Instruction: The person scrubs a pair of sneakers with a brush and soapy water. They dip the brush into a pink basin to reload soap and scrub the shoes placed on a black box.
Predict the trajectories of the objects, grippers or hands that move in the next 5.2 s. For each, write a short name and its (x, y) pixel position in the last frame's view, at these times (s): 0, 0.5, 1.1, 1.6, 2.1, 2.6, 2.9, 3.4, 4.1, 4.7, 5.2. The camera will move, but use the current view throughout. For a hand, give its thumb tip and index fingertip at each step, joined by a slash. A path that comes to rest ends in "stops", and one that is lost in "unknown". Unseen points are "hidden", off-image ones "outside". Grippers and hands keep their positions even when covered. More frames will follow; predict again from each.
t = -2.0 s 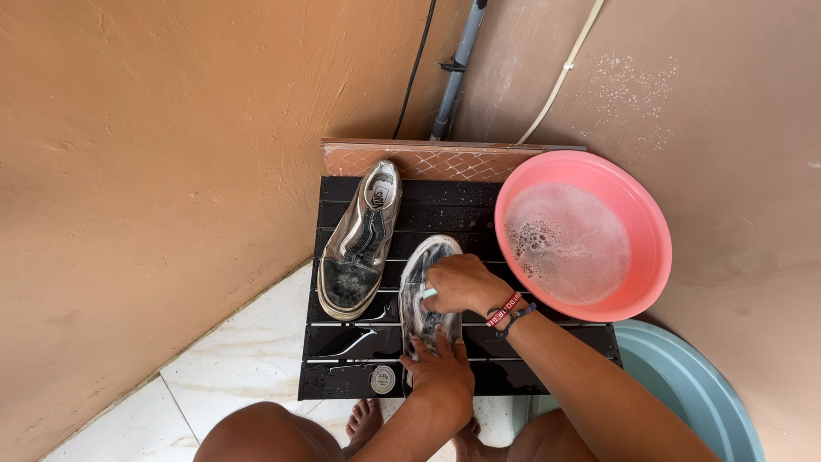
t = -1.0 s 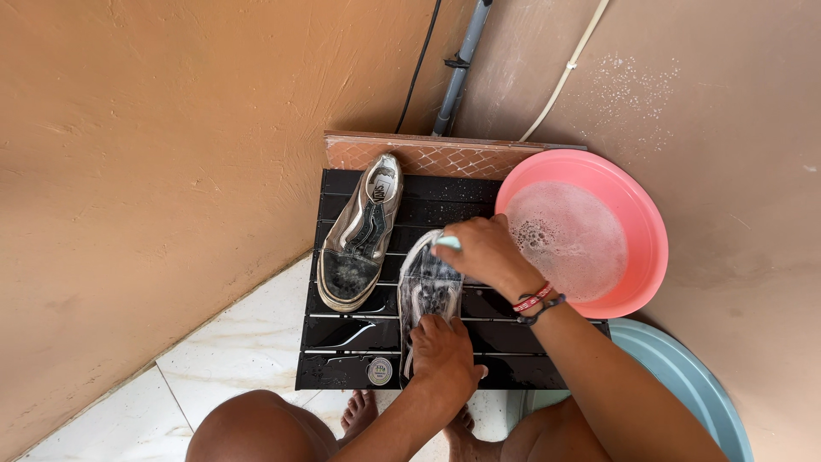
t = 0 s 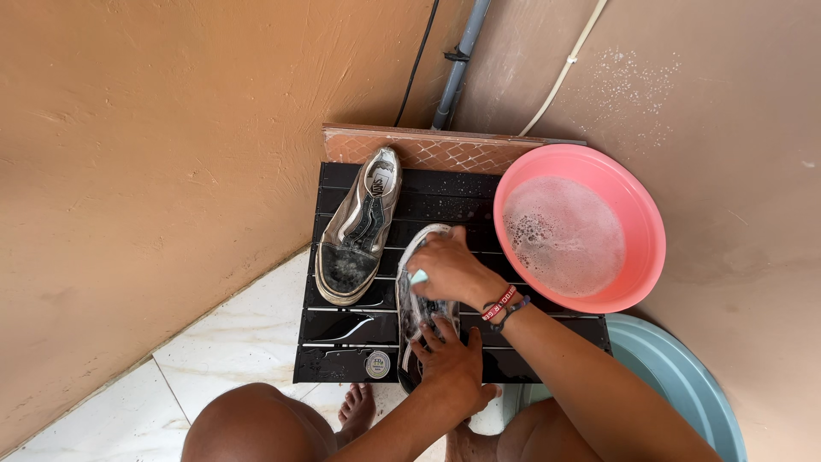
light blue scrub brush: (419, 276) (410, 302) (449, 246) (448, 308) (449, 317) (443, 299) (448, 291) (440, 327) (458, 303) (454, 344) (451, 318)
left hand: (499, 395)/(470, 327) (499, 402)/(471, 335) (428, 330)/(424, 298) (422, 322)/(410, 321) (424, 329)/(404, 327) (430, 322)/(403, 308) (429, 328)/(406, 315) (425, 328)/(407, 317) (429, 323)/(441, 238) (422, 323)/(449, 256) (422, 326)/(447, 256)
right hand: (413, 295)/(414, 284) (406, 324)/(422, 310) (436, 253)/(453, 255) (446, 328)/(450, 315) (442, 327)/(439, 318) (436, 313)/(440, 289) (436, 304)/(447, 284) (431, 348)/(432, 331) (449, 317)/(452, 300) (449, 371)/(450, 353) (448, 343)/(452, 331)

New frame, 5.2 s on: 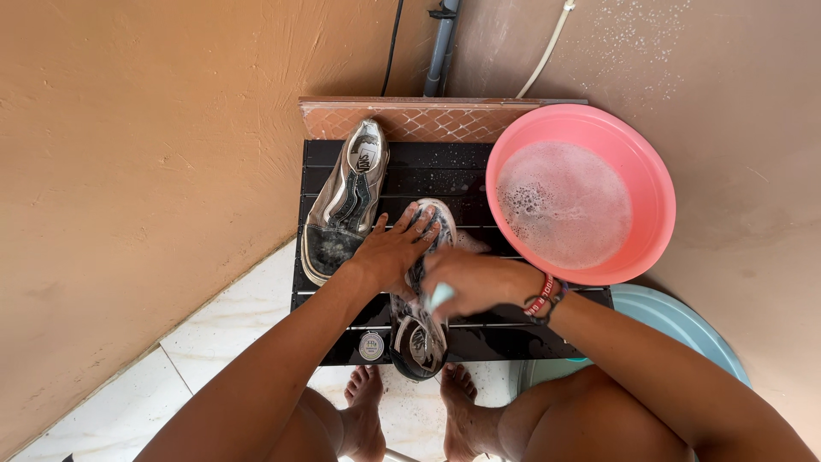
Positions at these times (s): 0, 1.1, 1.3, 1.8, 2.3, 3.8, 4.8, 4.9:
light blue scrub brush: (440, 296) (427, 326) (435, 266) (436, 299) (431, 319) (435, 272) (429, 253) (426, 265)
right hand: (437, 323)/(442, 309) (420, 356)/(420, 338) (437, 290)/(436, 273) (438, 318)/(435, 307) (429, 345)/(431, 333) (434, 295)/(440, 279) (427, 265)/(432, 247) (425, 278)/(430, 263)

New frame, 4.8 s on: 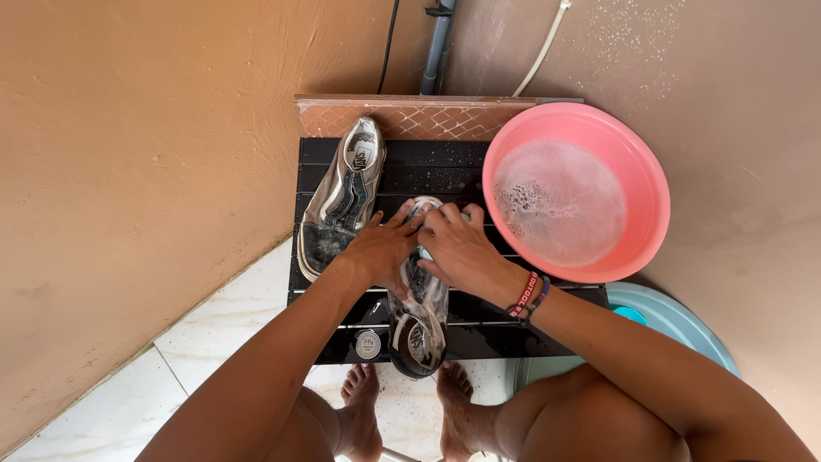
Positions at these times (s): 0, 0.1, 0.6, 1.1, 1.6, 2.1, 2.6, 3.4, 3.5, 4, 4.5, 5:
light blue scrub brush: (426, 252) (423, 264) (416, 311) (407, 320) (403, 299) (427, 284) (434, 330) (448, 258) (450, 260) (491, 216) (501, 253) (506, 241)
left hand: (406, 302)/(431, 229) (403, 299)/(430, 230) (405, 263)/(428, 232) (403, 267)/(429, 231) (403, 262)/(429, 229) (409, 271)/(428, 233) (413, 272)/(431, 228) (413, 267)/(431, 227) (414, 268)/(430, 228) (439, 294)/(406, 265) (432, 289)/(419, 253) (420, 247)/(401, 225)
right hand: (423, 264)/(429, 245) (422, 277)/(427, 261) (418, 319)/(408, 310) (404, 335)/(398, 324) (392, 311)/(388, 292) (416, 295)/(410, 281) (431, 353)/(435, 343) (442, 267)/(441, 261) (446, 270)/(442, 265) (499, 218)/(504, 223) (498, 243)/(498, 247) (501, 230)/(508, 240)

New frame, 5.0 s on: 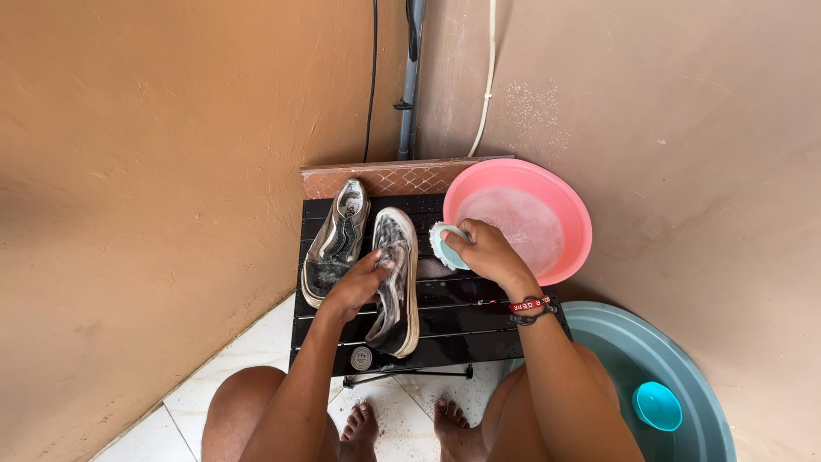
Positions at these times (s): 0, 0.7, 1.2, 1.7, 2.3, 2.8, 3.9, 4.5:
light blue scrub brush: (450, 245) (428, 273) (414, 282) (401, 285) (400, 329) (467, 225) (497, 246) (495, 243)
soapy black sneaker: (395, 282) (399, 308) (395, 306) (394, 308) (405, 302) (410, 308) stops
left hand: (392, 259)/(379, 250) (390, 274)/(386, 267) (375, 282)/(378, 268) (372, 290)/(374, 276) (374, 295)/(373, 291) (380, 295)/(379, 281) (381, 299)/(379, 282) (395, 301)/(391, 275)
right hand: (444, 236)/(454, 246) (418, 285)/(428, 277) (410, 298)/(411, 285) (397, 299)/(396, 285) (392, 348)/(393, 333) (450, 236)/(467, 226) (482, 239)/(493, 242) (487, 229)/(499, 239)

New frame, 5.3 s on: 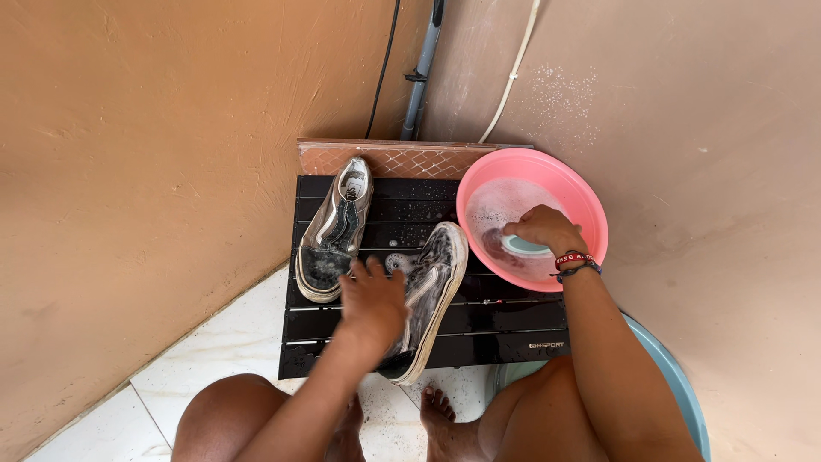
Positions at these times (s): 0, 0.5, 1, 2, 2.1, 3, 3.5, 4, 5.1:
light blue scrub brush: (525, 245) (482, 231) (438, 273) (432, 318) (443, 272) (403, 291) (394, 344) (406, 283) (438, 266)
left hand: (409, 313)/(397, 275) (458, 385)/(457, 341) (445, 390)/(446, 368) (452, 439)/(438, 373) (442, 418)/(426, 367) (432, 392)/(427, 357) (438, 403)/(433, 360) (434, 398)/(426, 369) (438, 393)/(426, 366)
right hand: (503, 230)/(521, 241) (476, 236)/(483, 241) (428, 289)/(442, 290) (429, 336)/(445, 323) (436, 292)/(445, 288) (398, 309)/(405, 302) (386, 360)/(400, 352) (395, 301)/(404, 296) (430, 286)/(442, 277)

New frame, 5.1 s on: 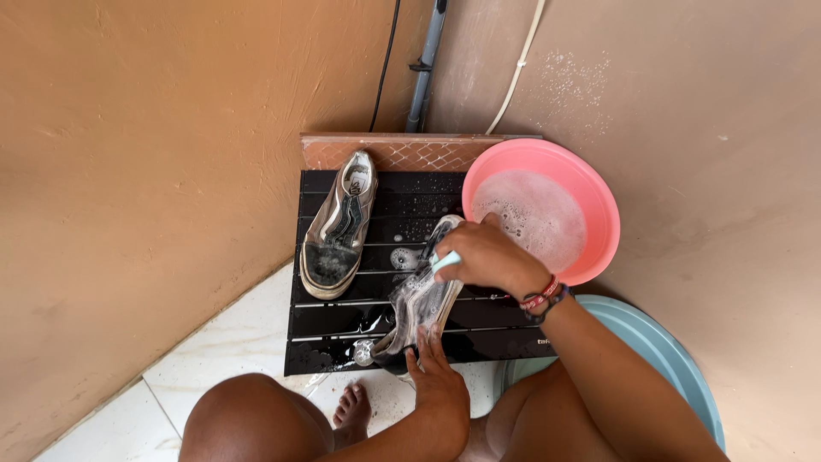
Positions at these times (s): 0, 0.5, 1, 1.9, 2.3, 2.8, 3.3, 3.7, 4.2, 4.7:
light blue scrub brush: (445, 263) (419, 323) (424, 271) (428, 317) (439, 299) (453, 276) (479, 220) (482, 219) (479, 236) (489, 203)
soapy black sneaker: (422, 298) (424, 295) (421, 300) (424, 293) (424, 295) (424, 296) (435, 294) (430, 301) (429, 302) (426, 281)
left hand: (446, 391)/(434, 363) (453, 409)/(443, 368) (450, 406)/(436, 362) (460, 425)/(446, 360) (457, 426)/(440, 365) (450, 422)/(437, 364) (464, 342)/(455, 310) (462, 275)/(428, 237) (470, 278)/(432, 226) (457, 270)/(421, 186)
right hand: (437, 284)/(449, 274) (413, 347)/(427, 333) (419, 290)/(427, 279) (422, 342)/(437, 330) (434, 319)/(457, 305) (442, 285)/(451, 284) (476, 224)/(484, 231) (477, 221)/(485, 226) (472, 234)/(483, 240) (485, 200)/(491, 209)

